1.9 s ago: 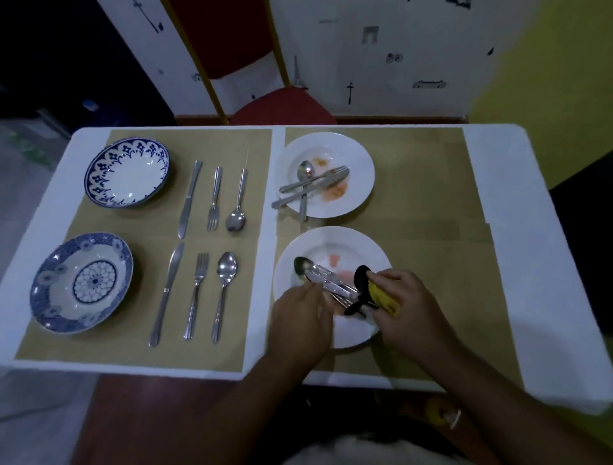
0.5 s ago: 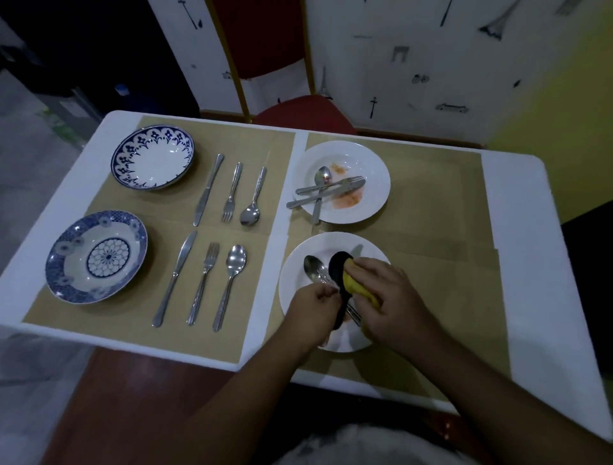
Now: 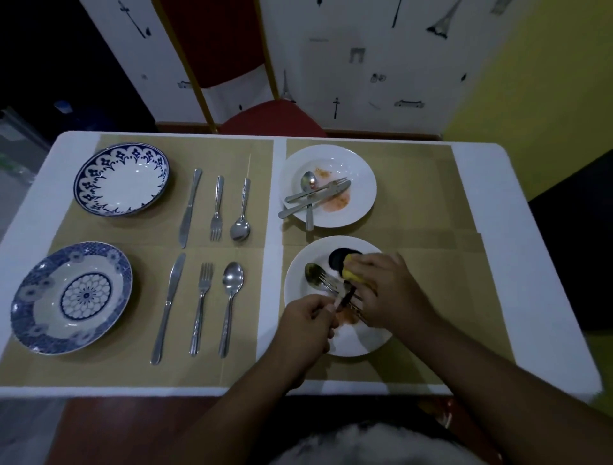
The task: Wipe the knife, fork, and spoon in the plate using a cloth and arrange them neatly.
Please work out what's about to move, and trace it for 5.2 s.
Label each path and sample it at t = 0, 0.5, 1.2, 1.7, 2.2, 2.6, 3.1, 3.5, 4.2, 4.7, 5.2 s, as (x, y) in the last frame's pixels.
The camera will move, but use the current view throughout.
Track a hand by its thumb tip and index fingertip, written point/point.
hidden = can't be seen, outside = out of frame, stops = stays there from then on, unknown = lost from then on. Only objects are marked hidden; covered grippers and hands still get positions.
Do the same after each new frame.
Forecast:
yellow and black cloth: (350, 270) (375, 274) (388, 242) (389, 249) (503, 296) (473, 294) (462, 299) (457, 308) (398, 281) (389, 282) (344, 290)
silver table knife: (336, 302) (349, 296) (354, 296) (367, 301) (452, 302) (449, 313) (437, 314) (428, 309) stops
silver fork: (343, 296) (343, 296) (343, 296) (343, 296) (343, 296) (343, 296) (343, 296) (343, 296) (355, 300) (347, 297) (339, 310)
left hand: (328, 306)/(341, 314) (348, 303)/(356, 301) (340, 310)/(354, 317) (363, 312)/(370, 310) (457, 307)/(454, 308) (445, 318)/(441, 311) (442, 356)/(435, 322) (437, 349)/(431, 316) (377, 302)/(375, 315) (362, 311)/(367, 320) (342, 313)/(357, 320)
right hand: (360, 285)/(346, 265) (380, 287)/(369, 263) (395, 254)/(385, 234) (400, 260)/(389, 243) (500, 291)/(492, 276) (476, 306)/(469, 284) (478, 324)/(462, 292) (474, 332)/(455, 297) (421, 303)/(399, 271) (409, 306)/(386, 268) (367, 308)/(346, 289)

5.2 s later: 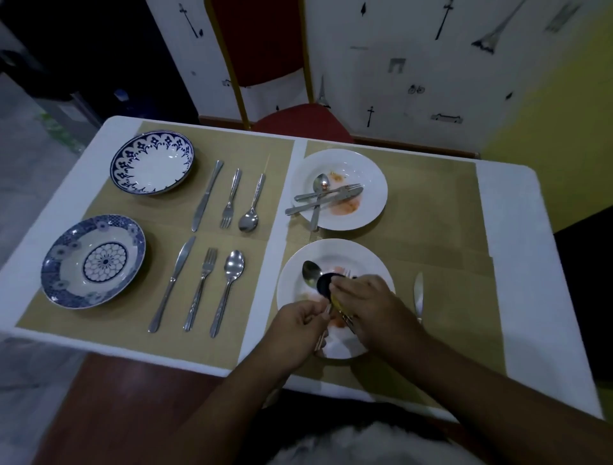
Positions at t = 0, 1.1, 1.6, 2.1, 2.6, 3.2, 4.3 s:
yellow and black cloth: (333, 291) (349, 282) (332, 300) (448, 287) (496, 329) (476, 314) (389, 287)
silver fork: (328, 312) (319, 313) (330, 304) (379, 308) (442, 334) (445, 328) (451, 323)
left hand: (325, 312)/(338, 322) (305, 326)/(322, 330) (319, 316)/(331, 321) (378, 320)/(385, 318) (444, 338)/(447, 340) (454, 361)/(448, 316) (348, 306)/(321, 311)
right hand: (353, 313)/(335, 290) (370, 302)/(353, 277) (357, 322)/(338, 292) (450, 306)/(450, 271) (502, 340)/(496, 311) (473, 343)/(479, 305) (408, 316)/(391, 277)

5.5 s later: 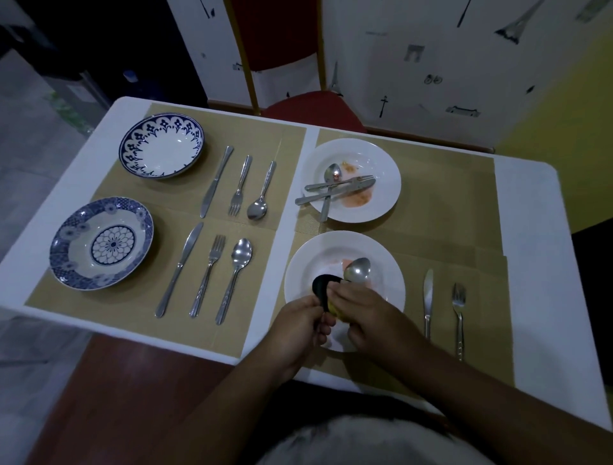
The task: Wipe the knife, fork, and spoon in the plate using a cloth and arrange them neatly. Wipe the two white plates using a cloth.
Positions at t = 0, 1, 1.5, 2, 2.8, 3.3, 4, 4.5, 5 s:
yellow and black cloth: (330, 295) (376, 261) (350, 277) (359, 278) (397, 264) (511, 316) (519, 334) (533, 326) (412, 284)
silver spoon: (339, 293) (334, 312) (334, 308) (335, 303) (347, 292) (462, 315) (500, 333) (491, 332) (491, 332)
left hand: (323, 313)/(337, 314) (328, 331)/(338, 318) (326, 327)/(340, 315) (316, 327)/(328, 323) (344, 318)/(350, 313) (457, 332)/(463, 336) (495, 343)/(494, 336) (500, 357)/(493, 309) (385, 311)/(363, 270)
right hand: (358, 325)/(330, 294) (373, 279)/(377, 242) (368, 295)/(350, 269) (378, 294)/(360, 263) (413, 285)/(403, 250) (511, 334)/(515, 296) (527, 359)/(523, 323) (540, 349)/(544, 317) (429, 311)/(417, 273)

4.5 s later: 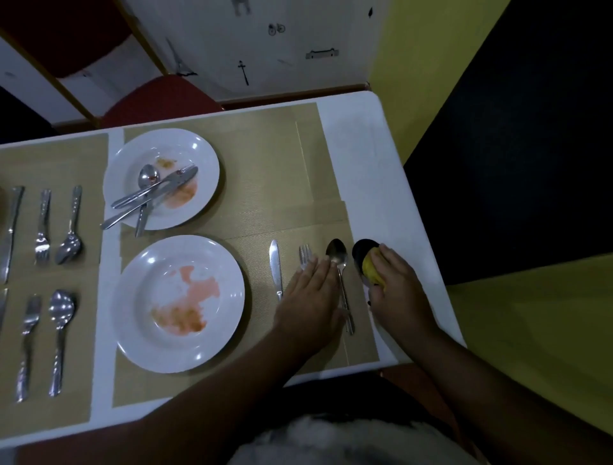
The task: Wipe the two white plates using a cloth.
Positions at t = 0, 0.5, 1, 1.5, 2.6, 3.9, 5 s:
yellow and black cloth: (370, 264) (225, 276) (203, 294) (150, 291) (147, 257) (158, 313) (115, 271)
white plate: (178, 303) (178, 303) (186, 303) (187, 311) (169, 297) (155, 306) (168, 293)
left hand: (347, 306)/(334, 262) (210, 314)/(186, 277) (126, 326)/(129, 316) (115, 318)/(132, 312) (84, 310)/(108, 298) (78, 309)/(98, 303) (88, 302)/(115, 293)
right hand: (379, 283)/(377, 251) (247, 298)/(229, 262) (223, 317)/(207, 287) (154, 309)/(152, 288) (152, 274)/(155, 245) (158, 320)/(157, 304) (106, 280)/(121, 261)

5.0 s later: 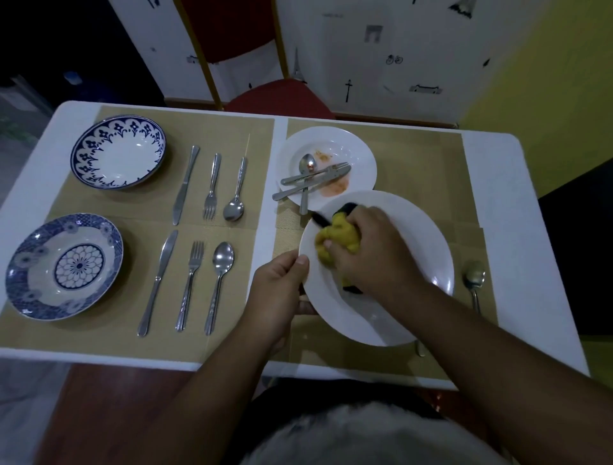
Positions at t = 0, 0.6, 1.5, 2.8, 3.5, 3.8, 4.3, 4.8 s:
yellow and black cloth: (337, 238) (335, 286) (326, 289) (351, 274) (321, 315) (370, 285) (394, 254) (370, 214)
white plate: (375, 268) (355, 268) (359, 281) (329, 288) stops
left hand: (302, 258)/(319, 256) (286, 258)/(301, 269) (291, 263)/(308, 266) (272, 283)/(287, 286) (276, 291)/(286, 290) (270, 272)/(267, 257) (334, 262)/(323, 240) (318, 222)/(315, 212)
right hand: (327, 243)/(345, 230) (345, 306)/(333, 283) (338, 308)/(323, 287) (359, 288)/(356, 284) (325, 332)/(313, 311) (366, 298)/(360, 283) (389, 262)/(385, 252) (368, 223)/(366, 216)

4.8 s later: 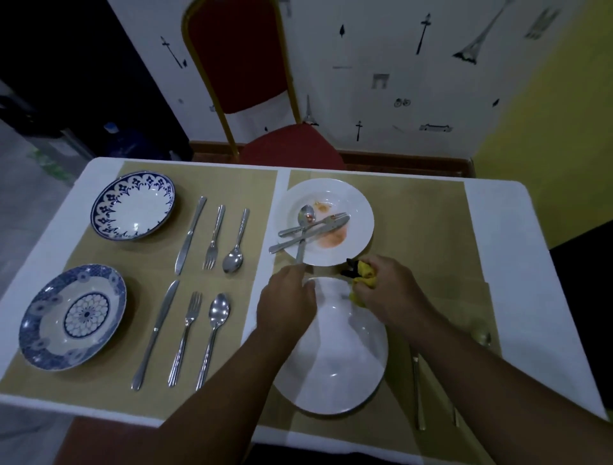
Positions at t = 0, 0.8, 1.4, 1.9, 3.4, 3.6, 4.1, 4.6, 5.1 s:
yellow and black cloth: (361, 275) (345, 224) (317, 230) (333, 213) (435, 260) (450, 270) (454, 245) (444, 249) (444, 244)
silver table knife: (309, 234) (304, 234) (308, 252) (307, 257) (381, 298) (402, 298) (412, 249) (414, 249) (419, 245)
left hand: (309, 280)/(308, 268) (291, 238)/(296, 246) (305, 260)/(320, 260) (295, 269)/(313, 263) (392, 269)/(396, 266) (409, 278)/(396, 268) (414, 236)/(414, 234) (414, 275)/(414, 247) (417, 262)/(407, 237)
right hand: (359, 284)/(357, 277) (335, 220)/(347, 202) (316, 244)/(318, 213) (335, 225)/(336, 201) (424, 268)/(438, 256) (441, 278)/(454, 269) (451, 252)/(463, 228) (437, 259)/(459, 229) (440, 256)/(461, 222)

